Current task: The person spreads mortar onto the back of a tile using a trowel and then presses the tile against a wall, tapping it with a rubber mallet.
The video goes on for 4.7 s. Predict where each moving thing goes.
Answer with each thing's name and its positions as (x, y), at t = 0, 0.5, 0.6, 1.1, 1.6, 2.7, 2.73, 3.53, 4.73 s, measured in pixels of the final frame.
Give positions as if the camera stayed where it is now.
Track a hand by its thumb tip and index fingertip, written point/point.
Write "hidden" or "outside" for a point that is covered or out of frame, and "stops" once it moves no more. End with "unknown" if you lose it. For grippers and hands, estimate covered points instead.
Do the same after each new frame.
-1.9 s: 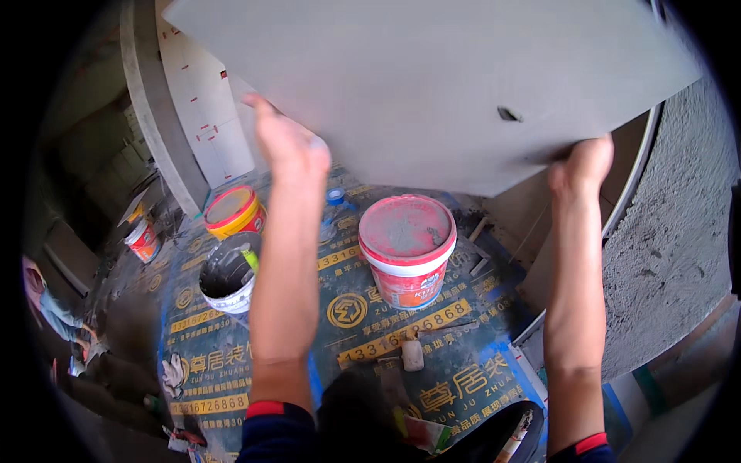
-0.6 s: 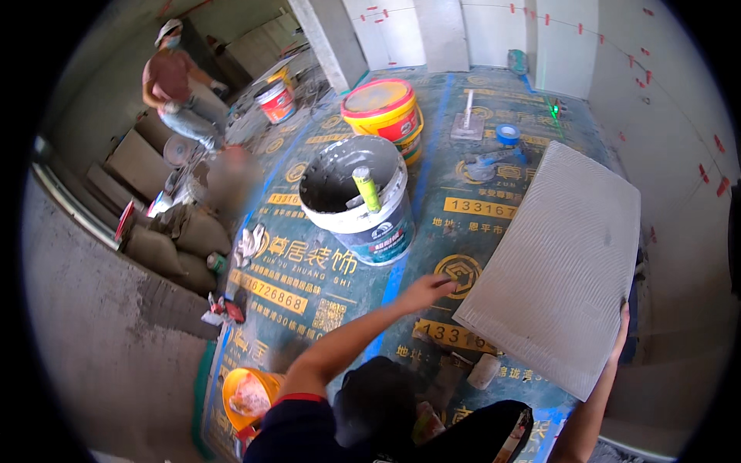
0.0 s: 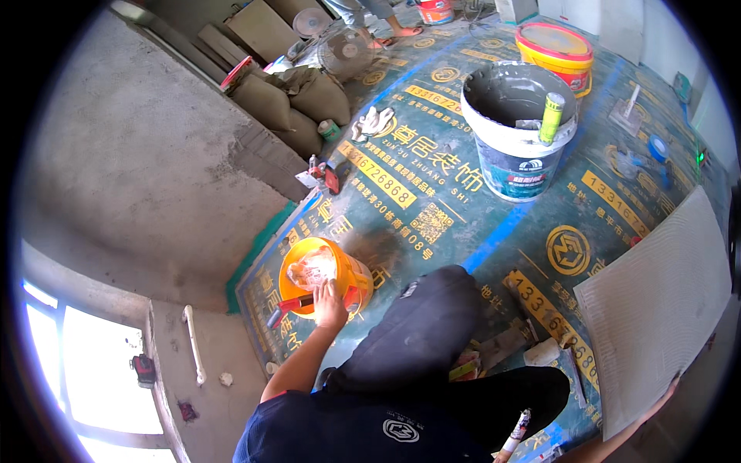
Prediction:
large white tile with ribbed back: (660, 307) (659, 307) (659, 306) (658, 272) stops
white mortar bucket with dark teal label: (519, 127) (519, 127) (519, 127) (519, 127) (518, 121) (516, 176) (517, 177) (508, 179) (508, 184)
trowel with lime green handle: (550, 123) (550, 123) (550, 123) (550, 123) (563, 159) (580, 201) (577, 199) (495, 227) (494, 209)
small orange bucket with red brush: (324, 278) (310, 276) (308, 278) (351, 242) stops
left hand: (347, 303)/(329, 280) (306, 309)/(303, 301) (309, 304)/(304, 297) (462, 111)/(459, 116) (474, 64)/(496, 83) (519, 123)/(537, 116) (518, 125)/(537, 118) (498, 142)/(519, 128) (491, 157)/(516, 133)
right hand: (672, 384)/(674, 370) (675, 381)/(669, 368) (674, 383)/(669, 371) (630, 206)/(657, 168) (556, 180)/(560, 174) (577, 235)/(589, 212) (577, 231)/(590, 211) (479, 233)/(482, 242) (480, 216)/(482, 219)

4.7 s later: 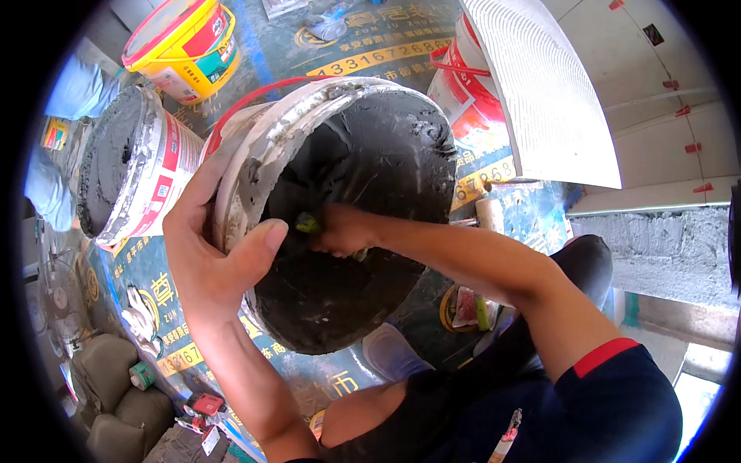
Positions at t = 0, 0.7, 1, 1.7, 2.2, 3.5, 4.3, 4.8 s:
white mortar bucket with dark teal label: (333, 211) (301, 158) (203, 131) (319, 153) (330, 165) (327, 203) (344, 192) (328, 190)
trowel with lime green handle: (307, 225) (350, 209) (656, 157) (635, 76) (283, 122) (271, 197) (303, 200) (289, 142)
left hand: (278, 226)/(240, 139) (166, 147)/(172, 126) (157, 150)/(164, 134) (212, 127)/(208, 105) (251, 95)/(250, 72) (250, 187)/(236, 115) (299, 136)/(282, 88) (259, 149)/(252, 93)
right hand: (311, 250)/(314, 247) (352, 251)/(360, 250) (645, 180)/(604, 184) (607, 96)/(607, 111) (325, 148)/(322, 127) (297, 227)/(293, 214) (322, 217)/(323, 204) (329, 188)/(329, 181)

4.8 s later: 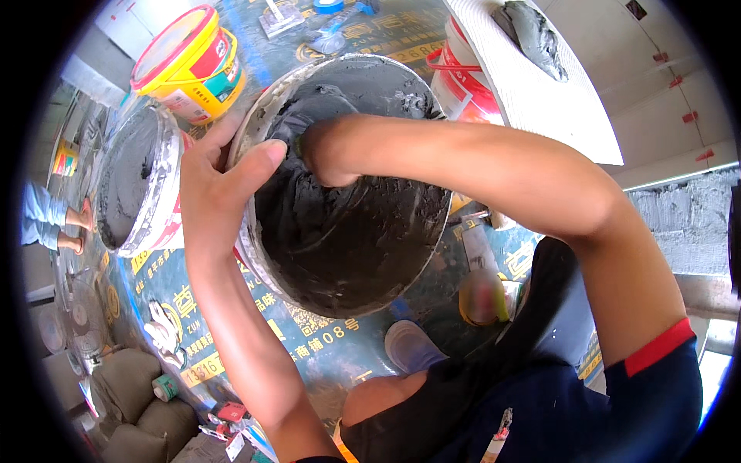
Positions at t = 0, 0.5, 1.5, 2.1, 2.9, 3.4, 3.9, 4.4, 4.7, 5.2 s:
white mortar bucket with dark teal label: (342, 185) (351, 198) (336, 218) (321, 207) (321, 168) (326, 163) (344, 185) (332, 196) (323, 203) (323, 209)
trowel with lime green handle: (301, 148) (354, 194) (325, 240) (362, 225) (590, 87) (620, 111) (312, 137) (327, 199) (323, 153) (328, 207)
left hand: (276, 147)/(265, 103) (314, 182)/(295, 122) (299, 236)/(254, 158) (232, 207)/(212, 149) (217, 153)/(215, 122) (236, 135)/(226, 110) (290, 155)/(268, 109) (264, 184)/(242, 134) (280, 199)/(251, 142) (334, 270)/(269, 181)
right hand: (342, 189)/(342, 183) (357, 221)/(352, 214) (337, 266)/(349, 262) (380, 257)/(393, 252) (576, 99)/(583, 108) (608, 139)/(605, 133) (317, 163)/(314, 149) (347, 227)/(335, 213) (347, 187)/(336, 181) (360, 216)/(350, 211)

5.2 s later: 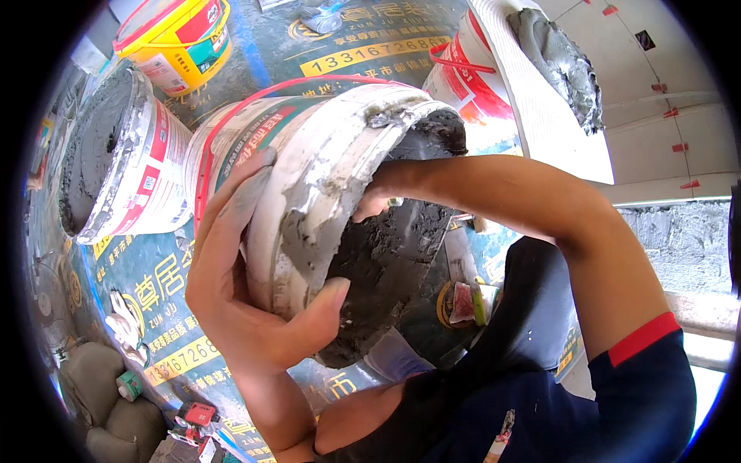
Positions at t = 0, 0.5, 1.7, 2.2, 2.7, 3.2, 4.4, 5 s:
white mortar bucket with dark teal label: (330, 208) (338, 217) (291, 179) (285, 175) (300, 158) (321, 159) (316, 223) (289, 166)
trowel with lime green handle: (311, 200) (311, 246) (413, 240) (658, 137) (606, 88) (643, 165) (293, 275) (549, 193)
left hand: (341, 284)/(261, 167) (292, 315)/(220, 210) (171, 220)/(153, 166) (168, 207)/(151, 160) (188, 172)/(171, 131) (228, 162)/(203, 120) (260, 333)/(183, 258) (185, 215)/(155, 176)
right hand: (341, 211)/(330, 205) (328, 273)/(338, 268) (430, 288)/(443, 280) (664, 165)/(647, 169) (603, 99)/(596, 102) (632, 192)/(626, 173) (286, 281)/(299, 292) (559, 209)/(553, 235)

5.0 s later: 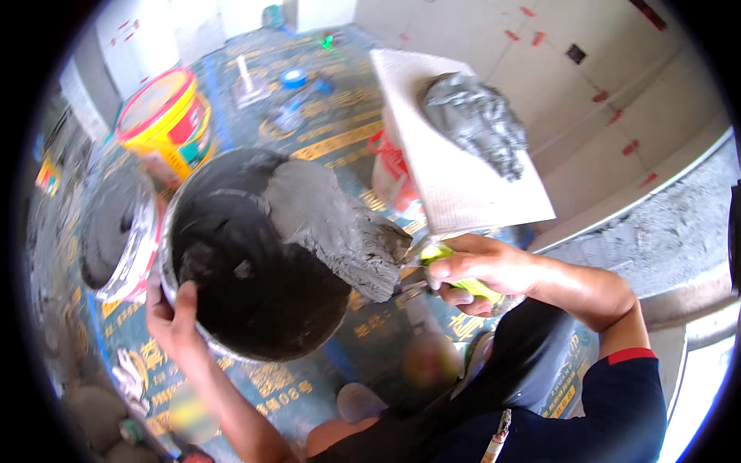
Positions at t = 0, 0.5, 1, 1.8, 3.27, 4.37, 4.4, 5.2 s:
large white tile with ribbed back: (461, 139) (461, 139) (461, 139) (476, 152) stops
white mortar bucket with dark teal label: (257, 255) (252, 234) (216, 281) (246, 252) stops
trowel with lime green handle: (431, 253) (545, 198) (526, 238) (479, 259) (514, 299) (495, 295) (498, 299) (531, 233)
left hand: (186, 284)/(165, 256) (166, 254)/(155, 239) (150, 346)/(146, 329) (414, 209)/(397, 202) (412, 219)/(411, 209) (404, 217)/(403, 208) (402, 217)/(401, 207) (401, 221)/(395, 209)
right hand: (437, 265)/(446, 287) (540, 213)/(548, 212) (518, 250)/(531, 240) (472, 267)/(487, 265) (527, 299)/(517, 325) (483, 292)/(484, 302) (488, 295)/(489, 303) (513, 249)/(514, 253)

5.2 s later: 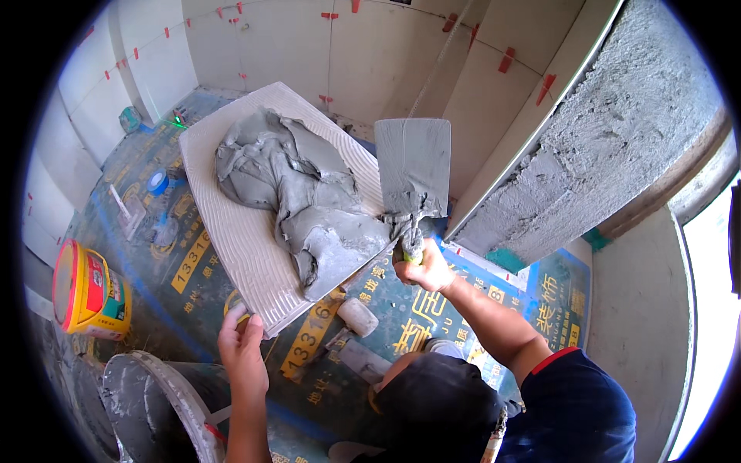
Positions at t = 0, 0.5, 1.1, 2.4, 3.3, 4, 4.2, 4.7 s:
large white tile with ribbed back: (289, 199) (294, 200) (296, 201) (281, 189) (276, 192) (278, 183) stops
trowel with lime green handle: (412, 237) (391, 240) (414, 317) (300, 91) (312, 113) (274, 104) (314, 117) (304, 94)
left hand: (255, 317)/(251, 302) (252, 320)/(250, 303) (252, 318)/(251, 301) (236, 266)/(228, 264) (239, 260)/(224, 268) (162, 288)/(156, 293) (171, 288)/(164, 293) (191, 296)/(185, 301)
right hand: (398, 268)/(402, 270) (387, 262)/(384, 240) (407, 330)/(404, 319) (284, 94)/(313, 97) (292, 108)/(333, 113) (266, 112)/(288, 110) (304, 121)/(320, 114) (295, 105)/(326, 101)

